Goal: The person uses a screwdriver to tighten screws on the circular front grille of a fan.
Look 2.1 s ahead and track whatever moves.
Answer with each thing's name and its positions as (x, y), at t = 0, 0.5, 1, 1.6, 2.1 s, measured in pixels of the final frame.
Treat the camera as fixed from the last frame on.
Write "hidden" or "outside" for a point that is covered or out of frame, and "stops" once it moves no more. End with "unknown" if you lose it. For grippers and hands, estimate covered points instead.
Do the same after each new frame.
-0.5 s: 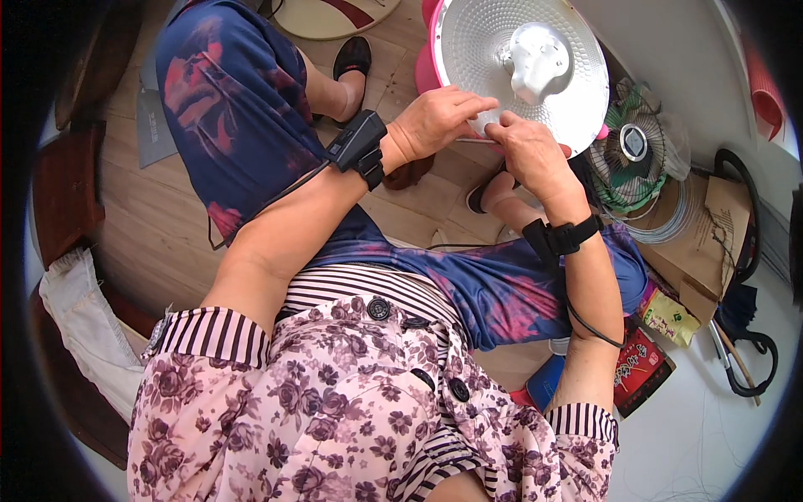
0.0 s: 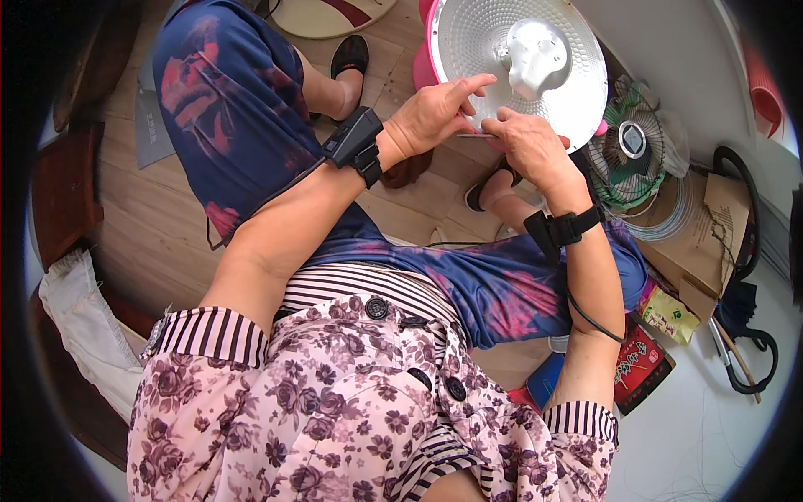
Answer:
small screwdriver: (487, 136) (490, 129) (503, 124) (496, 133) (489, 137)

